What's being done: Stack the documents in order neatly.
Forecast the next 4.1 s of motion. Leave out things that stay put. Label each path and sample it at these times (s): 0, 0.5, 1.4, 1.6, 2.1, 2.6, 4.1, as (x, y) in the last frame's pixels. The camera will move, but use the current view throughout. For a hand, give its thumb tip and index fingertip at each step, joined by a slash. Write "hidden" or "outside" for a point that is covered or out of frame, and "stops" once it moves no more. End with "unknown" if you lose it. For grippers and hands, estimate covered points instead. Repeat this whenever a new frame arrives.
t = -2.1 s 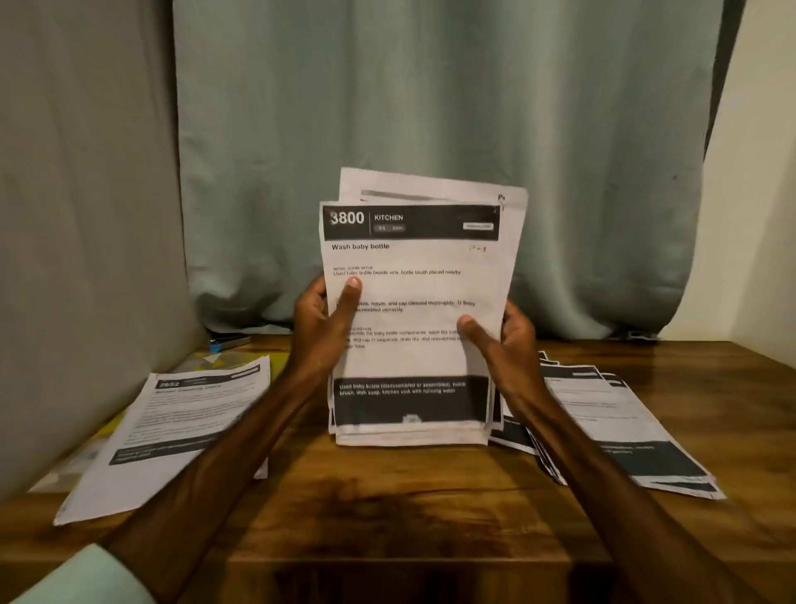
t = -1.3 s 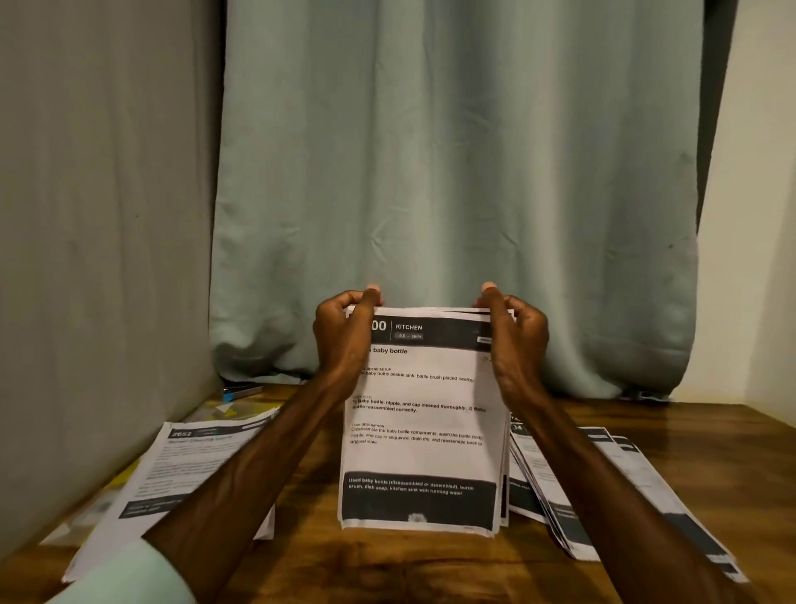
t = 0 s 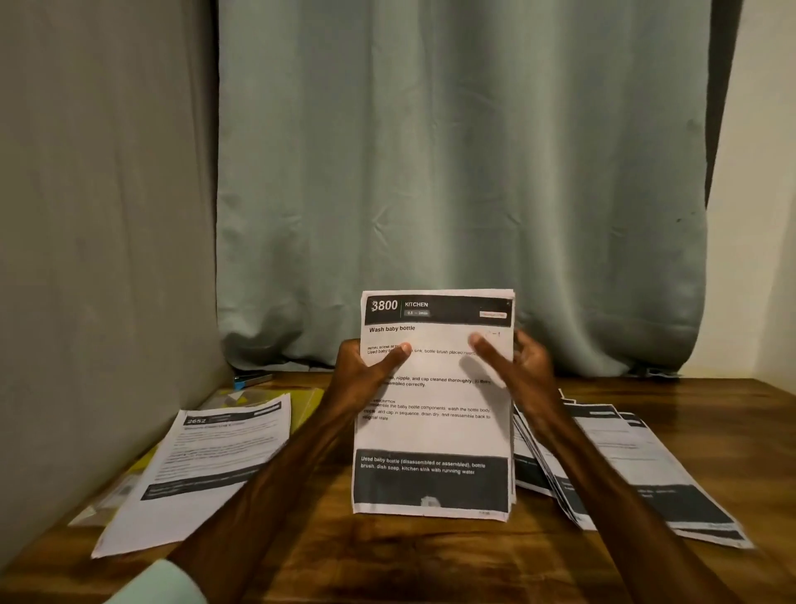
paper stack headed 3800 Kitchen: (434, 401) (433, 379) (406, 399) (369, 427) (374, 452) stops
left hand: (407, 349)/(400, 347) (401, 380)/(396, 377) (372, 417)/(365, 407) (341, 433)/(319, 420) (343, 457)/(323, 431) (347, 457)/(332, 446) (498, 428)/(498, 430)
right hand: (474, 340)/(484, 327) (466, 385)/(478, 374) (441, 423)/(451, 403) (416, 439)/(422, 430) (422, 477)/(430, 465) (421, 469)/(427, 462) (545, 411)/(543, 407)

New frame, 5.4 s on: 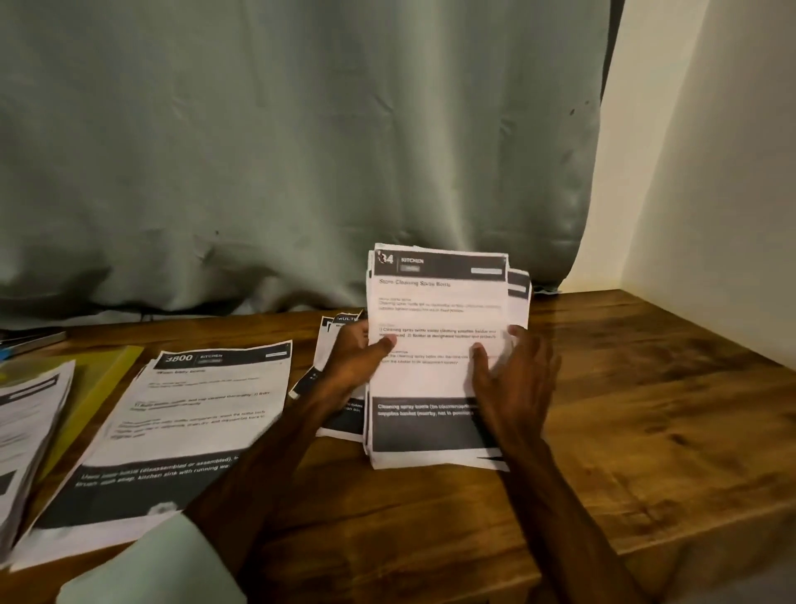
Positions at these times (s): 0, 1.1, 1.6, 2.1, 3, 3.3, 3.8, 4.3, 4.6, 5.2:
paper stack headed 34 Kitchen: (442, 355) (418, 341) (417, 340) (417, 337) (411, 349) (420, 329) (389, 326) (305, 369) (306, 368) (287, 376)
left hand: (393, 338)/(396, 327) (364, 316)/(371, 308) (373, 312)/(373, 298) (380, 317)/(374, 303) (383, 330)/(371, 311) (392, 316)/(379, 296) (351, 305)/(345, 285) (257, 357)/(258, 350) (256, 363)/(265, 359) (240, 369)/(250, 356)
right hand: (478, 345)/(512, 331) (506, 337)/(488, 336) (490, 333)/(478, 334) (501, 334)/(485, 337) (468, 336)/(457, 337) (472, 336)/(476, 316) (454, 320)/(453, 300) (359, 354)/(357, 343) (371, 339)/(364, 341) (385, 353)/(380, 348)

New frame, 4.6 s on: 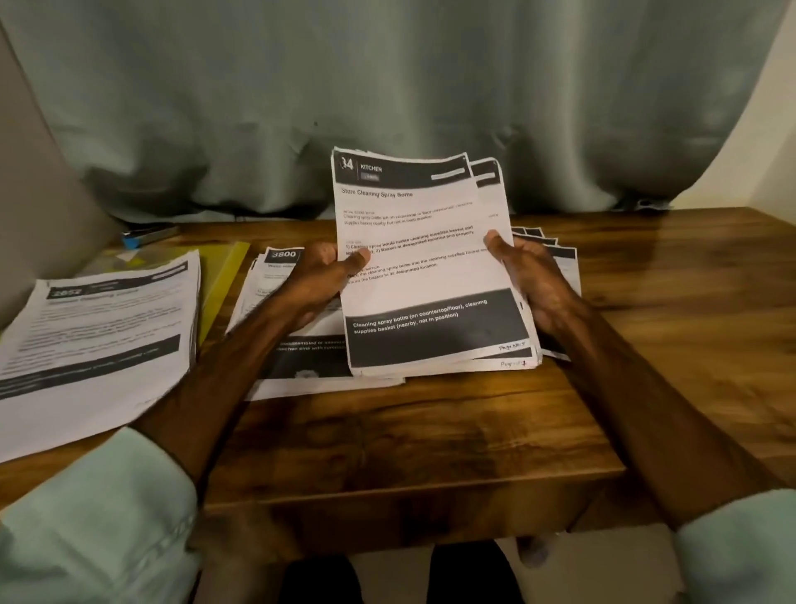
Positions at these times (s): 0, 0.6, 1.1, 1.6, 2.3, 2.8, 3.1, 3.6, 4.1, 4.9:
paper stack headed 34 Kitchen: (423, 262) (403, 268) (406, 275) (389, 271) (403, 271) (388, 256) (388, 258) (387, 259) (385, 258) (389, 275)
sheet headed 670 Kitchen: (482, 396) (482, 396) (482, 396) (482, 396) (482, 396) (512, 334) (513, 335) (520, 327) (519, 299) (643, 206)
left hand: (369, 255)/(377, 253) (355, 261)/(360, 250) (362, 266)/(370, 256) (343, 246)/(346, 248) (353, 242)/(351, 240) (340, 234)/(340, 235) (340, 235)/(339, 235) (339, 235)/(337, 235) (337, 235)/(337, 236) (345, 244)/(348, 246)
right hand: (488, 236)/(476, 240) (500, 252)/(490, 249) (506, 257)/(518, 257) (528, 241)/(529, 243) (496, 240)/(481, 241) (485, 287)/(509, 281) (483, 294)/(506, 290) (494, 280)/(503, 282) (513, 253)/(518, 253) (621, 256)/(631, 258)

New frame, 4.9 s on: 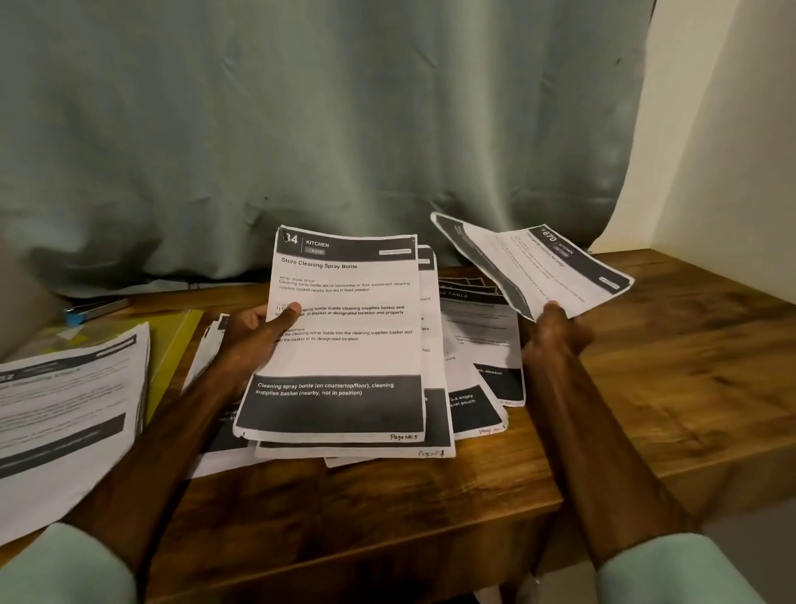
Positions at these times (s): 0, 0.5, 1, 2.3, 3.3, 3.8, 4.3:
paper stack headed 34 Kitchen: (342, 334) (294, 346) (353, 361) (328, 337) (334, 336) (337, 342) (321, 336)
sheet headed 670 Kitchen: (537, 268) (387, 316) (353, 355) (327, 329) (325, 333) (330, 335) (313, 328)
doodled sheet headed Dressing Table: (466, 392) (466, 392) (466, 392) (445, 366) (441, 347) (514, 270) (470, 272)
left hand: (298, 308)/(301, 310) (292, 310)/(298, 317) (316, 317)/(316, 312) (286, 307)/(284, 297) (287, 311)/(285, 300) (293, 309)/(290, 303) (279, 310)/(277, 300)
right hand: (546, 302)/(555, 303) (441, 295)/(440, 287) (410, 313)/(396, 308) (448, 328)/(448, 326) (466, 299)/(471, 296) (552, 309)/(553, 304) (519, 295)/(518, 285)

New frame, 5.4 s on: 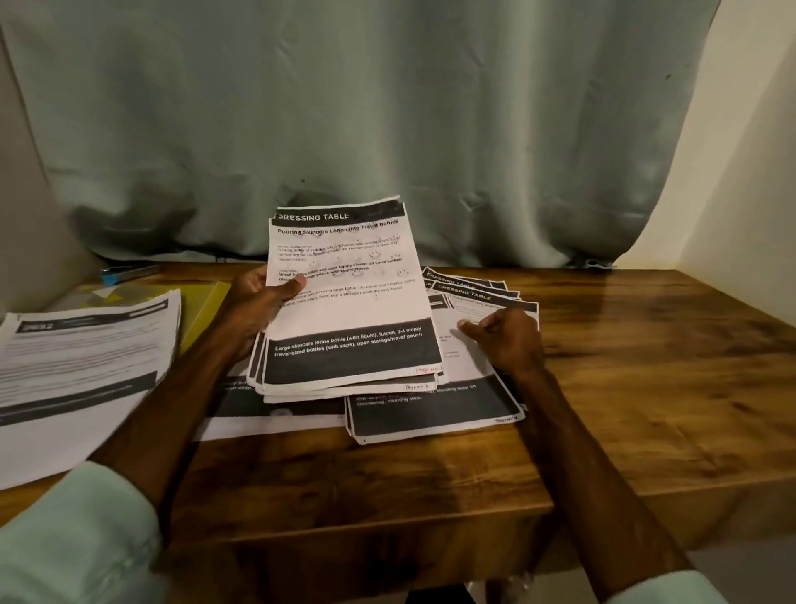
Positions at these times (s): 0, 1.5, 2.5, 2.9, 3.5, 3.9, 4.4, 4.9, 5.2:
doodled sheet headed Dressing Table: (346, 294) (350, 307) (350, 307) (350, 306) (347, 305) (341, 295) (332, 286) (336, 291) (345, 294)
sheet about a sink strainer: (454, 364) (459, 333) (464, 339) (465, 341) (468, 330) (468, 318) (450, 372) (459, 367) (445, 392)
left hand: (306, 282)/(304, 270) (309, 288)/(307, 275) (306, 294)/(310, 282) (304, 294)/(308, 281) (301, 294)/(304, 284) (296, 290)/(301, 279) (289, 285)/(291, 275) (291, 291)/(295, 279) (301, 293)/(303, 281)
right hand: (456, 321)/(477, 335) (480, 296)/(493, 291) (476, 309)/(483, 303) (475, 309)/(483, 303) (484, 304)/(492, 299) (498, 299)/(506, 291) (453, 322)/(456, 315) (458, 322)/(466, 317) (458, 328)/(466, 308)

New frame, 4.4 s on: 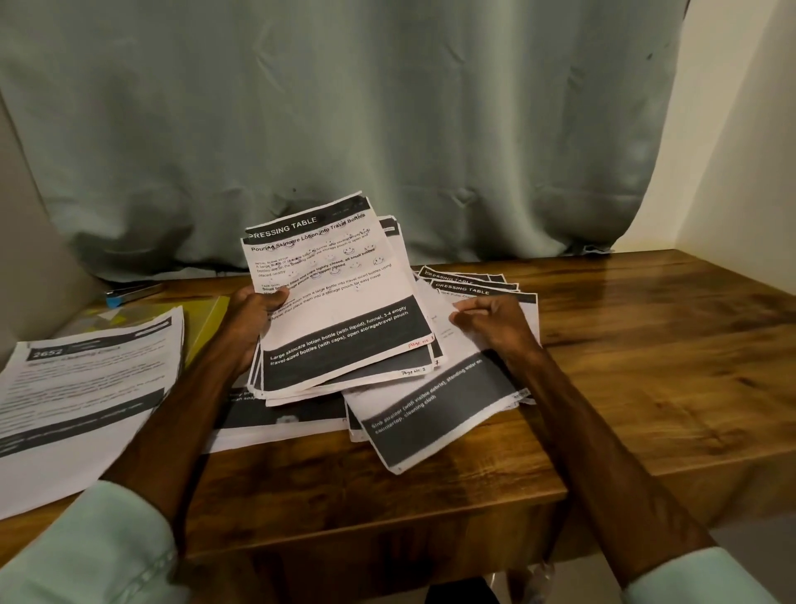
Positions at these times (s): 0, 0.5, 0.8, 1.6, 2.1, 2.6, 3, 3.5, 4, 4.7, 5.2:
paper stack headed 34 Kitchen: (332, 299) (334, 304) (344, 306) (363, 300) (362, 303) (358, 309) (351, 319) (353, 327) (344, 321) (340, 322) (337, 328)
doodled sheet headed Dressing Table: (330, 291) (334, 296) (343, 299) (359, 290) (360, 295) (354, 303) (332, 320) hidden hidden hidden hidden
sheet about a sink strainer: (442, 367) (449, 361) (435, 387) (435, 387) (435, 387) (435, 387) (435, 387) (435, 387) (448, 369) (459, 330) (485, 288)
left hand: (287, 294)/(289, 284) (290, 299)/(293, 287) (299, 301)/(301, 289) (321, 304)/(328, 288) (317, 298)/(320, 288) (317, 298)/(283, 255) (323, 296)/(344, 285) (317, 286)/(321, 287) (296, 278)/(301, 286) (294, 282)/(298, 289) (294, 286)/(299, 294)
right hand: (451, 318)/(454, 312) (457, 317)/(464, 313) (457, 324)/(464, 303) (441, 297)/(433, 288) (435, 309)/(438, 312) (417, 269)/(415, 271) (353, 313)/(365, 261) (339, 312)/(335, 306) (451, 369)/(483, 342) (499, 291)/(496, 288) (531, 314)/(533, 307)

